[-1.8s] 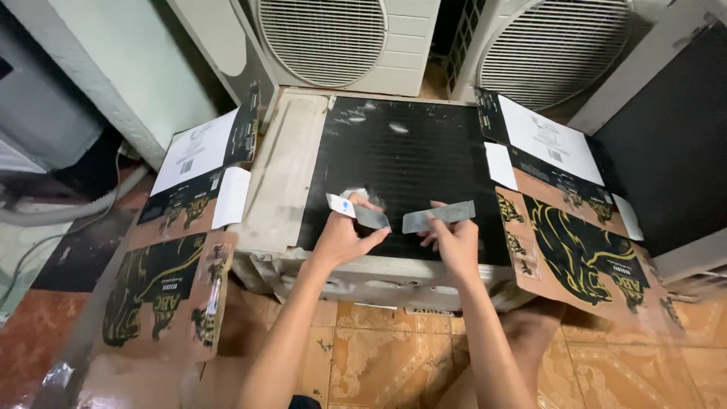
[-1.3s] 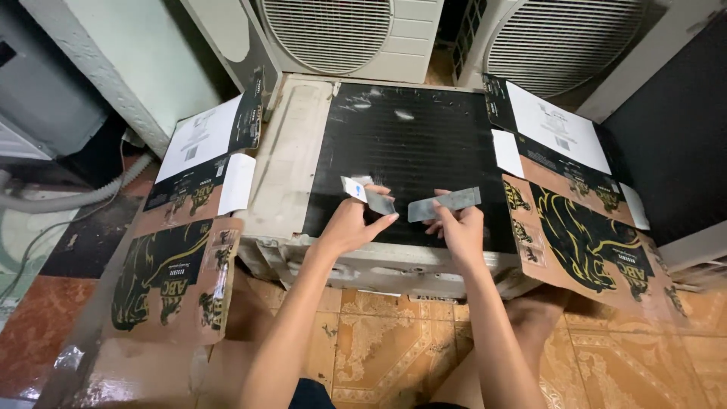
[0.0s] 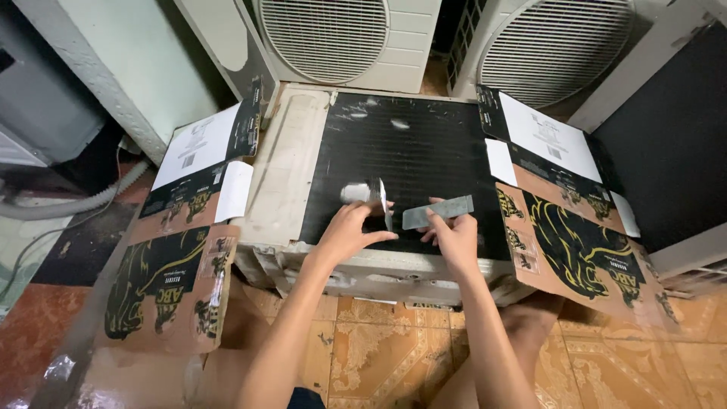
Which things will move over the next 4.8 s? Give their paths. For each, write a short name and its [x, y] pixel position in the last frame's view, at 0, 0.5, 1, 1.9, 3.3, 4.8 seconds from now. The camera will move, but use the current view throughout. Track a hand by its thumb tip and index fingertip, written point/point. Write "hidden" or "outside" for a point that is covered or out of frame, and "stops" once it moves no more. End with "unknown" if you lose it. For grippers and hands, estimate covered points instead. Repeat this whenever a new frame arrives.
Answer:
gray metal strip with white and blue label: [384, 203] [386, 207] [387, 204] [393, 209] [359, 192] [370, 181]
plain gray metal strip: [437, 211] [432, 215] [425, 215] [426, 218] [440, 212] [420, 193]
left hand: [400, 238]/[388, 206] [397, 241]/[391, 201] [398, 240]/[392, 201] [399, 243]/[392, 205] [384, 220]/[375, 187] [385, 209]/[382, 170]
right hand: [431, 215]/[433, 202] [422, 219]/[427, 201] [417, 224]/[419, 212] [414, 217]/[409, 235] [429, 215]/[434, 202] [396, 193]/[404, 206]

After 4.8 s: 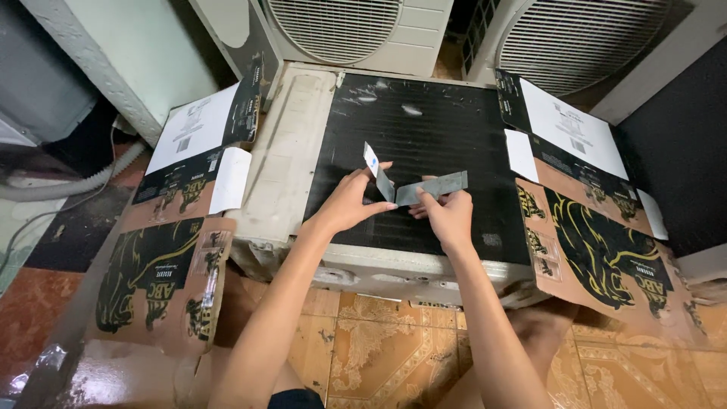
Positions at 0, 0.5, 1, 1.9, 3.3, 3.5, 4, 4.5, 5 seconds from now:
gray metal strip with white and blue label: [378, 174] [378, 171] [380, 171] [391, 172] [395, 171] [394, 173] [386, 145] [399, 173] [372, 157]
plain gray metal strip: [432, 189] [433, 187] [433, 189] [427, 188] [427, 184] [448, 183] [467, 174] [438, 203] [481, 186]
left hand: [393, 205]/[391, 162] [393, 203]/[390, 159] [393, 202]/[390, 159] [395, 207]/[394, 164] [394, 208]/[394, 171] [399, 206]/[397, 169] [403, 176]/[391, 144] [384, 176]/[387, 153] [370, 172]/[362, 141]
right hand: [405, 188]/[414, 202] [406, 187]/[416, 203] [410, 190]/[415, 193] [408, 185]/[418, 201] [416, 181]/[411, 195] [437, 181]/[433, 182] [453, 175]/[460, 159] [446, 193]/[435, 182] [456, 192]/[460, 191]

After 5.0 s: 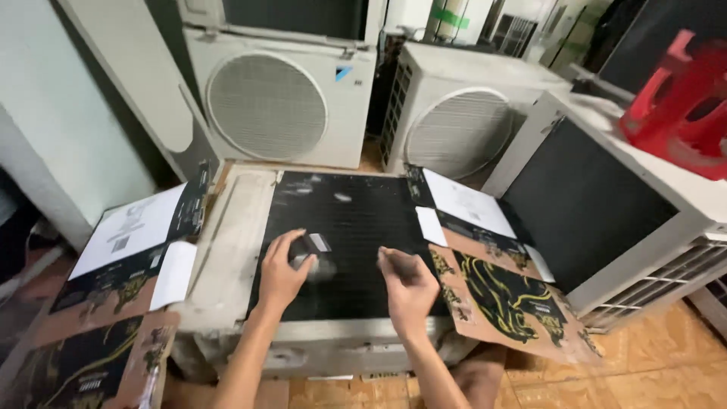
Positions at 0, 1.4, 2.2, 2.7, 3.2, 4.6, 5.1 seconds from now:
gray metal strip with white and blue label: [311, 244] [318, 259] [310, 248] [298, 239] [297, 234] [296, 255] [299, 257]
plain gray metal strip: [399, 262] [364, 274] [410, 255] [401, 252] [406, 253] [397, 260] [387, 260]
left hand: [310, 257]/[302, 232] [303, 263]/[306, 240] [316, 255]/[303, 236] [323, 253]/[305, 244] [321, 252]/[307, 244] [322, 264]/[305, 248] [322, 259]/[314, 253]
right hand: [381, 269]/[383, 267] [377, 280]/[376, 260] [386, 258]/[386, 251] [401, 253]/[379, 262] [418, 253]/[391, 248] [387, 264]/[390, 263] [377, 264]/[383, 271]

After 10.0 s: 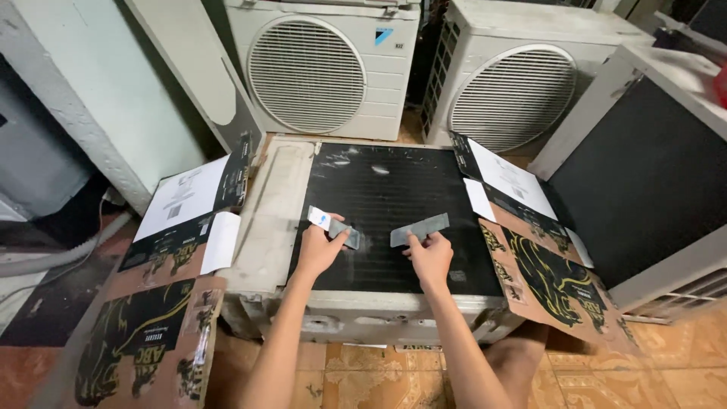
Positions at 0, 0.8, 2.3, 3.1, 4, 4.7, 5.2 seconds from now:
plain gray metal strip: [419, 229] [418, 228] [420, 229] [419, 225] [406, 229] [404, 237] [398, 244]
left hand: [346, 233]/[344, 224] [345, 233]/[343, 224] [347, 230]/[342, 223] [353, 232]/[338, 214] [362, 241]/[351, 232] [366, 243]/[351, 236] [368, 243]/[352, 235]
right hand: [409, 235]/[413, 243] [409, 235]/[413, 242] [407, 234]/[413, 241] [408, 232]/[413, 238] [399, 239]/[410, 228] [400, 242]/[425, 224] [387, 247]/[407, 227]

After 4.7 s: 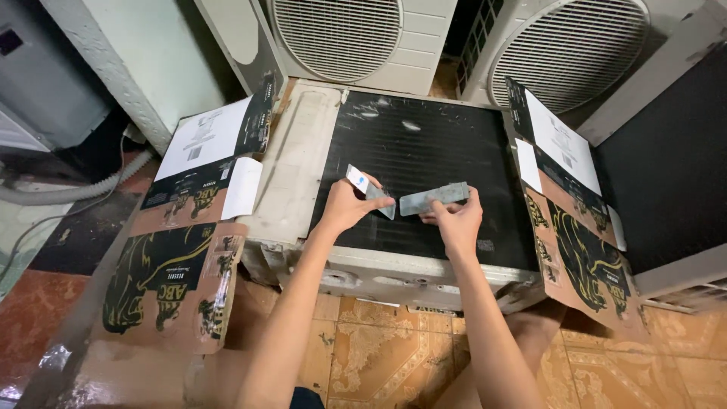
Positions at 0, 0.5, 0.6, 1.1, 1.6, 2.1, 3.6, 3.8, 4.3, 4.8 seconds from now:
right hand: [430, 203]/[459, 186] [415, 208]/[440, 188] [424, 208]/[446, 188] [417, 207]/[442, 188] [428, 207]/[448, 185] [429, 207]/[448, 188] [428, 201]/[451, 181] stops

